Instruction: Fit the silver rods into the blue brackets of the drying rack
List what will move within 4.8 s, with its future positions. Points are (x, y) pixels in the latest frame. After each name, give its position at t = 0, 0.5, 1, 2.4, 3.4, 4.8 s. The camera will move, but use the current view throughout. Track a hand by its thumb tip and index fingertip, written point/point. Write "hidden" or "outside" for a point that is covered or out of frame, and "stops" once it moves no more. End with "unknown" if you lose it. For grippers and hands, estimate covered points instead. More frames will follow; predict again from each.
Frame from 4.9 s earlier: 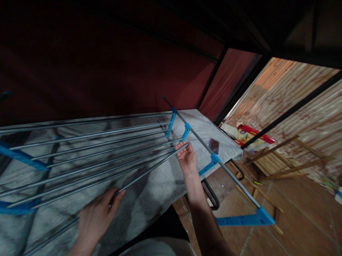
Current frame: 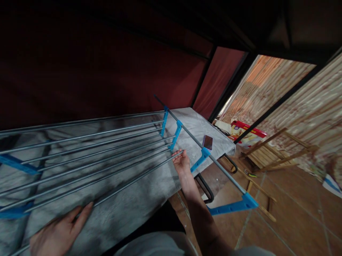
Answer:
silver metal rod: (122, 188) (123, 182) (124, 177) (118, 192) (116, 192) (126, 180)

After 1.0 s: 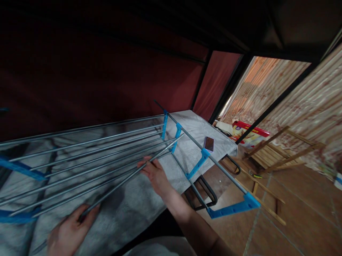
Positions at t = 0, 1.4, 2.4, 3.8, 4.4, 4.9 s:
silver metal rod: (126, 181) (121, 196) (119, 196) (128, 184) (122, 187) (132, 186)
left hand: (96, 208)/(91, 210) (123, 200)/(124, 186) (111, 205)/(112, 203) (111, 201)/(112, 195) (97, 201)/(99, 197) (76, 217)/(86, 213)
right hand: (147, 161)/(146, 160) (128, 194)/(124, 193) (177, 158)/(179, 155) (184, 152)/(184, 153) (179, 156)/(180, 158) (181, 161)/(182, 160)

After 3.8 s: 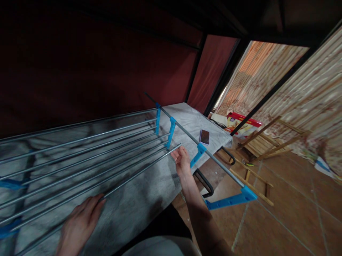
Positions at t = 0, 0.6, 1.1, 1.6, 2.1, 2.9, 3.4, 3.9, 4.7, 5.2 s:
silver metal rod: (121, 186) (115, 189) (126, 186) (124, 189) (118, 193) (112, 199) (116, 194) (115, 191) (114, 192) (92, 201)
left hand: (103, 205)/(104, 198) (87, 206)/(90, 201) (64, 226)/(76, 219) (81, 218)/(91, 213) (91, 214)/(91, 214) (86, 220)/(83, 223) (84, 217)/(84, 220) (61, 228)/(67, 221) outside outside
right hand: (180, 148)/(180, 149) (175, 152)/(175, 154) (176, 157)/(178, 155) (173, 159)/(174, 156) (169, 158)/(170, 158) (179, 152)/(174, 157) (179, 152)/(178, 154) (180, 155)/(184, 159) (179, 156)/(182, 156) unknown

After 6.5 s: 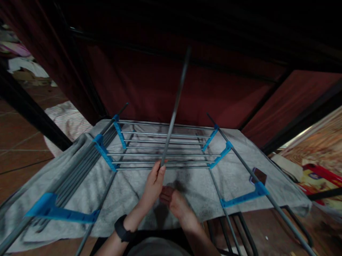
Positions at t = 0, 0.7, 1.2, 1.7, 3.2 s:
silver metal rod: (169, 135) (164, 174) (166, 175) (167, 176) (168, 181)
left hand: (164, 166)/(167, 163) (151, 183)/(150, 180) (147, 182)/(145, 179) (148, 184)/(148, 180) (136, 185)/(140, 185)
right hand: (166, 189)/(165, 189) (201, 160)/(203, 159) (206, 165)/(209, 169) (209, 166)/(211, 173) (213, 166)/(212, 171)

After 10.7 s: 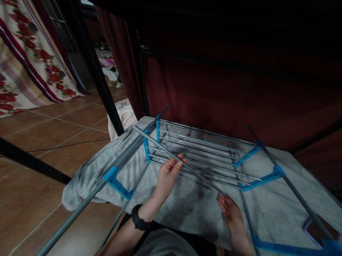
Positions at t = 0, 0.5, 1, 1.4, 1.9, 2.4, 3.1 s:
silver metal rod: (179, 161) (171, 148) (189, 143) (193, 165) (194, 178) (196, 178) (188, 181)
left hand: (183, 161)/(184, 158) (182, 163)/(181, 158) (185, 167)/(183, 161) (187, 175)/(184, 173) (181, 182)/(179, 180) (181, 181)/(178, 178) (184, 183)/(179, 181)
right hand: (224, 199)/(226, 198) (195, 204)/(195, 204) (181, 202)/(180, 200) (217, 176)/(214, 173) (251, 174)/(246, 171) (252, 178)/(252, 181) (262, 186)/(252, 185)

